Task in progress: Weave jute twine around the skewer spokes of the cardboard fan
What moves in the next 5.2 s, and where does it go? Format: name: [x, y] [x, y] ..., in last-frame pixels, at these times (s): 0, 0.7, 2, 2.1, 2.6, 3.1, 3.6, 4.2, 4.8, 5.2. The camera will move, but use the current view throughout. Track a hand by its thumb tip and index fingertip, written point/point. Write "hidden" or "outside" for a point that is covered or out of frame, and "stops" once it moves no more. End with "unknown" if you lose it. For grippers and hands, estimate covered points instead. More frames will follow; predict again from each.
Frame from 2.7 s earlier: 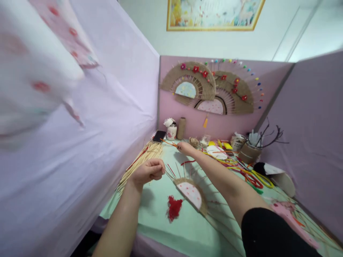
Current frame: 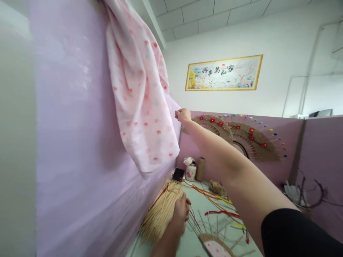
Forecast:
cardboard fan with skewer spokes and red tassel: [217, 247] [217, 247] [230, 249] [229, 247] [221, 242] [220, 241] [221, 243] stops
length of jute twine: [181, 158] [196, 202] [271, 251] [273, 253] outside outside outside outside outside outside
left hand: [186, 189]/[188, 203] [201, 204]/[201, 209] outside outside outside outside outside outside outside outside
right hand: [175, 111]/[175, 114] [192, 192]/[188, 191] [282, 248]/[283, 254] [282, 248]/[283, 254] outside outside outside outside outside outside

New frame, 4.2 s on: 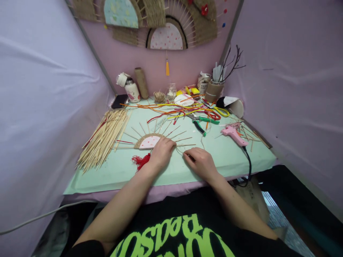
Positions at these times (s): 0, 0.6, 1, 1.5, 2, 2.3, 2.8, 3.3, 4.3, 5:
cardboard fan with skewer spokes and red tassel: [151, 141] [151, 140] [152, 139] [150, 139] [149, 141] [147, 140] [145, 141] stops
length of jute twine: [181, 153] [180, 155] [181, 155] [190, 157] [189, 156] [188, 156] [178, 153] stops
pink hot glue gun: [234, 133] [234, 133] [234, 133] [233, 132] [253, 123] [212, 140] [191, 152] [189, 154] [187, 154] [191, 153]
left hand: [175, 146]/[177, 146] [173, 146]/[177, 143] [174, 145]/[176, 147] [173, 144]/[174, 146] [173, 143]/[173, 147] [172, 142]/[173, 144] [173, 141]/[173, 142] stops
right hand: [185, 154]/[184, 157] [183, 156]/[183, 158] [192, 151]/[192, 145] [230, 136]/[238, 135] [249, 130]/[248, 130] [215, 145]/[207, 145] [195, 160]/[191, 158] [194, 161]/[190, 161] [193, 161]/[190, 163] [198, 158]/[195, 156]

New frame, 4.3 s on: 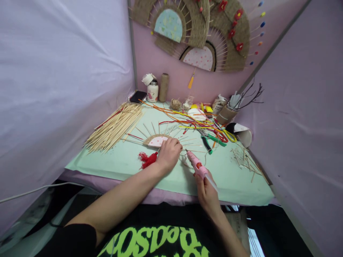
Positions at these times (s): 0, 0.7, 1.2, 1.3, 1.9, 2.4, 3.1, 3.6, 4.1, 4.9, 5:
length of jute twine: [184, 162] [187, 163] [194, 166] [194, 166] [184, 154] [190, 154] [186, 151] stops
pink hot glue gun: [198, 165] [202, 165] [241, 165] [247, 168] stops
left hand: [182, 149]/[181, 150] [181, 147]/[181, 149] [181, 146]/[181, 148] [181, 146]/[181, 147] [181, 147]/[181, 147] [182, 146]/[182, 147] [183, 148]/[187, 146] [183, 148]/[187, 147] [183, 148]/[186, 148] stops
right hand: [198, 174]/[194, 174] [205, 173]/[201, 169] [238, 168]/[244, 162] [217, 163]/[217, 156] [178, 156]/[176, 155] [190, 157]/[187, 161] [185, 155]/[185, 161] [185, 155]/[185, 161] [187, 152]/[186, 158] [188, 152]/[189, 151] [190, 155]/[193, 152]

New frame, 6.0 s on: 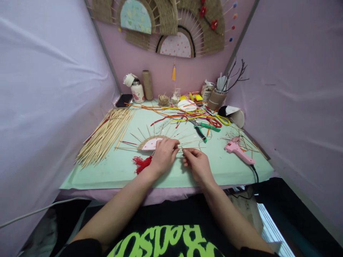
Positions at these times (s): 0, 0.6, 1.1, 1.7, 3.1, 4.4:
length of jute twine: [182, 148] [182, 148] [184, 148] [184, 146] [191, 148] [193, 151]
left hand: [178, 148]/[179, 146] [179, 149]/[180, 147] [180, 150]/[181, 150] [179, 149]/[181, 148] [175, 150]/[181, 149] [179, 155]/[180, 155]
right hand: [182, 149]/[183, 151] [182, 148]/[183, 150] [185, 149]/[187, 152] [194, 140]/[187, 147] [201, 149]/[200, 148] [208, 150]/[207, 150]

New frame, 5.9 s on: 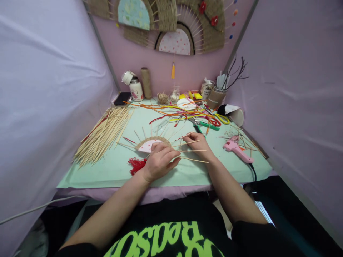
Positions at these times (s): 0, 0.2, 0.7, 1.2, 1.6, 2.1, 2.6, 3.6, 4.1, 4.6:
cardboard fan with skewer spokes and red tassel: [152, 143] [152, 143] [153, 143] [154, 146] [153, 140] [136, 110] [129, 109] [138, 111] stops
length of jute twine: [181, 143] [181, 144] [181, 144] [181, 144] [183, 141] [183, 122] [159, 120] [166, 122] stops
left hand: [179, 157]/[180, 154] [179, 157]/[180, 157] [178, 163]/[181, 152] [165, 159]/[172, 160] [164, 143]/[172, 141] [145, 112]/[154, 110] [141, 110]/[147, 109] [152, 114]/[156, 114] [154, 115]/[159, 115] [150, 114]/[155, 115]
right hand: [183, 137]/[183, 140] [183, 137]/[183, 140] [183, 136]/[185, 140] [183, 136]/[184, 139] [184, 133]/[185, 138] [189, 112]/[188, 112] [160, 121]/[161, 122] [167, 123]/[170, 126] [168, 123]/[171, 125] [169, 121]/[168, 122]

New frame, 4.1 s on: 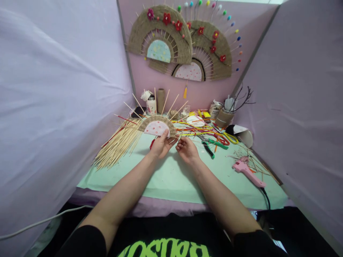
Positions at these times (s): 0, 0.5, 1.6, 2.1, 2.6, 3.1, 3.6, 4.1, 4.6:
length of jute twine: [180, 136] [179, 136] [184, 135] [182, 141] [182, 142] [183, 142] [181, 141] [176, 147] [177, 148]
left hand: [169, 129]/[173, 129] [166, 128]/[170, 129] [159, 126]/[165, 125] [167, 131]/[177, 133] [168, 133]/[178, 133] [166, 131]/[175, 133] [162, 128]/[170, 129] [162, 126]/[176, 128] [164, 129]/[178, 130]
right hand: [181, 137]/[183, 139] [182, 135]/[181, 137] [190, 138]/[190, 133] [187, 141]/[182, 136] [185, 141]/[184, 140] [188, 141]/[187, 139] [185, 142]/[184, 143] [176, 150]/[172, 153] [175, 152]/[173, 156]

